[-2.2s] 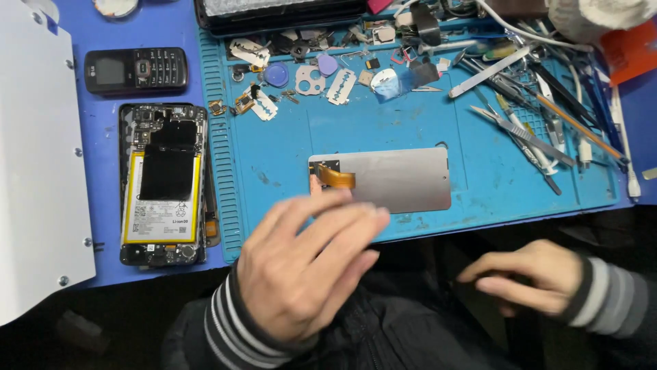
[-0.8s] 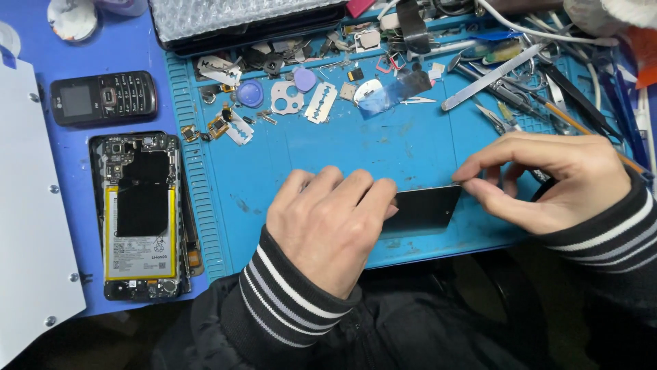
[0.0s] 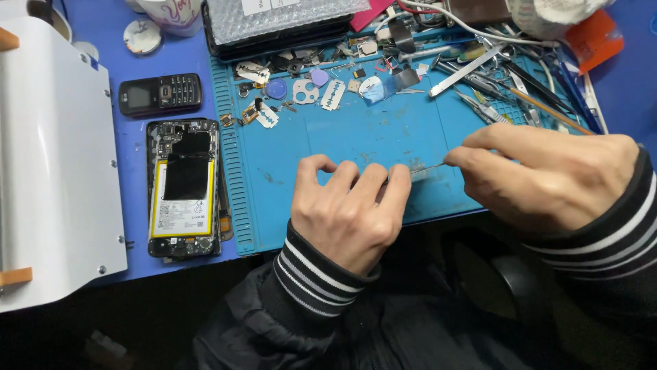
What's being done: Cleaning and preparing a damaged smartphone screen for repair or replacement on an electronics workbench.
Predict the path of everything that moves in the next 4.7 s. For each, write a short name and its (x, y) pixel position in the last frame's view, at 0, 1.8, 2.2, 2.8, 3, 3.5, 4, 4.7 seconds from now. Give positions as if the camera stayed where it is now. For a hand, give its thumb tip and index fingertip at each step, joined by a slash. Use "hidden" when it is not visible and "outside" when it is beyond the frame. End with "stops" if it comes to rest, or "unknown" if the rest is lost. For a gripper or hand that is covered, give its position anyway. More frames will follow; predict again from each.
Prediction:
smartphone display panel: (388, 185) (324, 228) (306, 192) (356, 195) (374, 164) (397, 126) (373, 178) (393, 193)
left hand: (389, 172)/(393, 165) (345, 231)/(349, 222) (338, 202)/(340, 197) (352, 221)/(353, 236) (347, 223)/(346, 237) (290, 173)/(301, 171) (336, 172)/(338, 176) (356, 172)/(345, 184)

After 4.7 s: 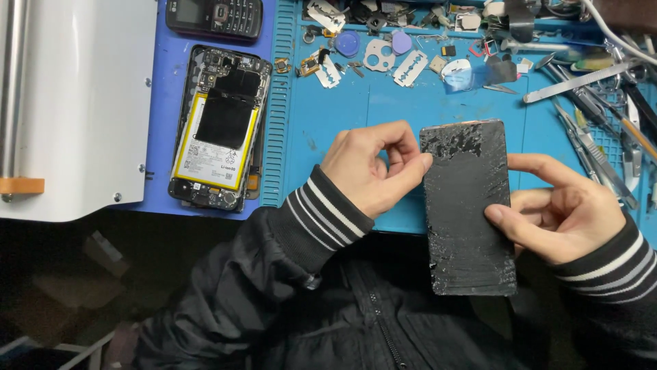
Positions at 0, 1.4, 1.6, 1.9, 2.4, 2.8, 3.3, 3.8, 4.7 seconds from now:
smartphone display panel: (468, 208) (516, 187) (483, 180) (482, 190) (476, 188) (477, 186) (480, 181) (477, 183) (472, 184)
left hand: (425, 163)/(409, 172) (378, 118)/(384, 117) (384, 119)/(389, 118) (424, 128)/(432, 118) (400, 117)/(387, 135) (389, 119)/(385, 124) (367, 97)/(375, 103) (445, 125)/(451, 119) (461, 131)/(460, 126)
right hand: (498, 219)/(493, 167) (550, 194)/(549, 137) (525, 192)/(525, 139) (520, 193)/(511, 148) (512, 202)/(510, 149) (513, 200)/(513, 147) (516, 197)/(516, 144) (508, 198)/(509, 146) (495, 200)/(494, 149)

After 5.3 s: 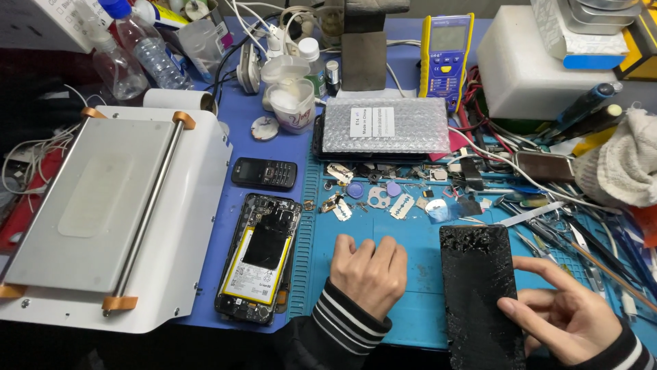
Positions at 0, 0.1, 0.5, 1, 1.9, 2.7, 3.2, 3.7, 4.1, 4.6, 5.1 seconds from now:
smartphone display panel: (481, 299) (479, 301) (478, 294) (468, 297) (470, 288) (452, 274) (463, 250) (475, 258) (470, 258) (466, 257) (471, 263)
left hand: (381, 244)/(383, 270) (382, 247)/(384, 273) (395, 252)/(400, 251) (392, 256)/(403, 228) (415, 280)/(417, 293) (414, 284)/(416, 298) (441, 306)/(423, 311) (422, 283)/(413, 291) (412, 279)/(406, 277) (397, 275)/(400, 294) (402, 276)/(400, 289)
right hand: (509, 309)/(506, 264) (509, 310)/(506, 264) (511, 307)/(502, 258) (501, 302)/(486, 260) (501, 290)/(488, 253) (486, 276)/(471, 244) (497, 264)/(498, 227) (498, 276)/(509, 237) (490, 278)/(508, 236) (487, 278)/(498, 232) (495, 282)/(502, 239)

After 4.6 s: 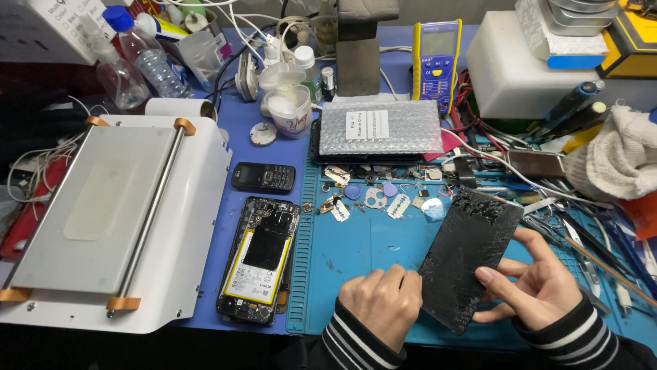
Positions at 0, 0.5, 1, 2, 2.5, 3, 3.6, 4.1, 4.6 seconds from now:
smartphone display panel: (467, 257) (472, 263) (485, 260) (477, 261) (474, 258) (477, 256) (460, 258) (466, 258) (475, 260)
left hand: (399, 275)/(404, 295) (405, 276)/(403, 289) (393, 258)/(388, 266) (432, 276)/(425, 267) (437, 290)/(431, 300) (426, 285)/(421, 298) (414, 291)/(405, 302) (405, 285)/(400, 293) (399, 261)/(387, 270)
right hand: (489, 277)/(497, 232) (496, 281)/(502, 239) (515, 282)/(521, 238) (511, 274)/(507, 234) (508, 268)/(506, 232) (511, 273)/(516, 232) (495, 272)/(491, 231) (502, 275)/(495, 233) (505, 277)/(499, 237)

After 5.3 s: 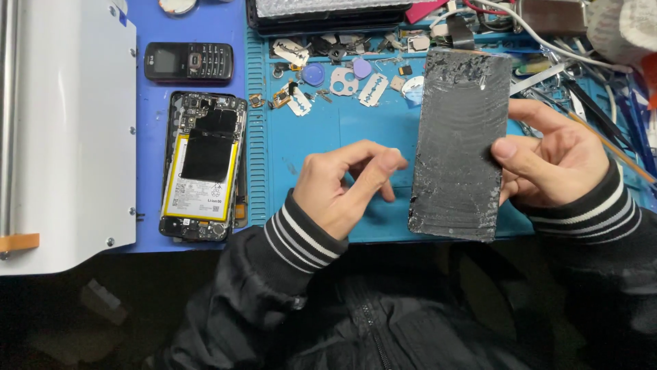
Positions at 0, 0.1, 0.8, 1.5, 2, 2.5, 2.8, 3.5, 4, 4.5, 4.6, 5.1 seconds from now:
smartphone display panel: (460, 145) (455, 150) (444, 159) (433, 188) (438, 206) (440, 208) (392, 178) (408, 184) (430, 203) (436, 211) stops
left hand: (396, 161)/(401, 163) (405, 164)/(404, 180) (400, 173)/(405, 193) (409, 176)/(387, 202) (421, 190)/(396, 214) (418, 195)/(395, 217) (361, 167)/(344, 197) (379, 172)/(362, 196) (410, 197)/(394, 215) (418, 204)/(394, 224) stops
right hand: (502, 150)/(487, 116) (497, 153)/(484, 117) (487, 160)/(470, 121) (499, 152)/(472, 122) (475, 147)/(471, 122) (483, 132)/(486, 102) (449, 163)/(456, 149) (447, 172)/(440, 148) (468, 138)/(455, 151) (475, 123)/(467, 129) (473, 127)/(465, 129) (476, 119)/(462, 122)

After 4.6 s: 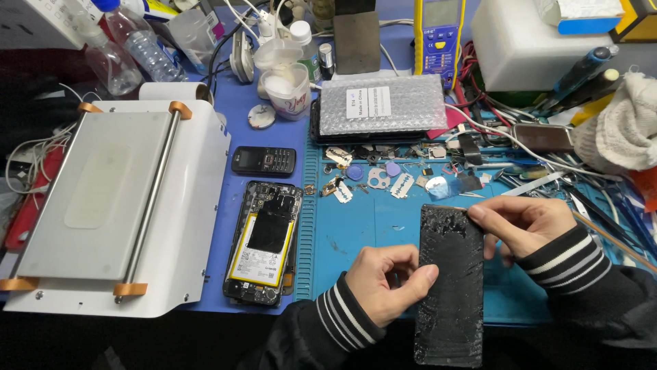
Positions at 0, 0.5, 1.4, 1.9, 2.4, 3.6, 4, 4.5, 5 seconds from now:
smartphone display panel: (451, 285) (451, 281) (435, 254) (427, 231) (423, 233) (416, 239) (424, 282) (436, 294) (438, 291)
left hand: (433, 274)/(415, 290) (432, 273)/(414, 289) (407, 241)/(402, 263) (403, 234)/(395, 253) (397, 231)/(390, 255) (389, 230)/(383, 255) (406, 264)/(406, 275) (421, 283)/(408, 298) (421, 280)/(410, 297)
right hand: (475, 219)/(470, 220) (476, 213)/(467, 215) (474, 221)/(464, 221) (476, 259)/(480, 264) (483, 255)/(475, 274) (480, 259)/(466, 273) (474, 240)/(458, 203) (458, 233)/(450, 231) (452, 245)/(444, 228)

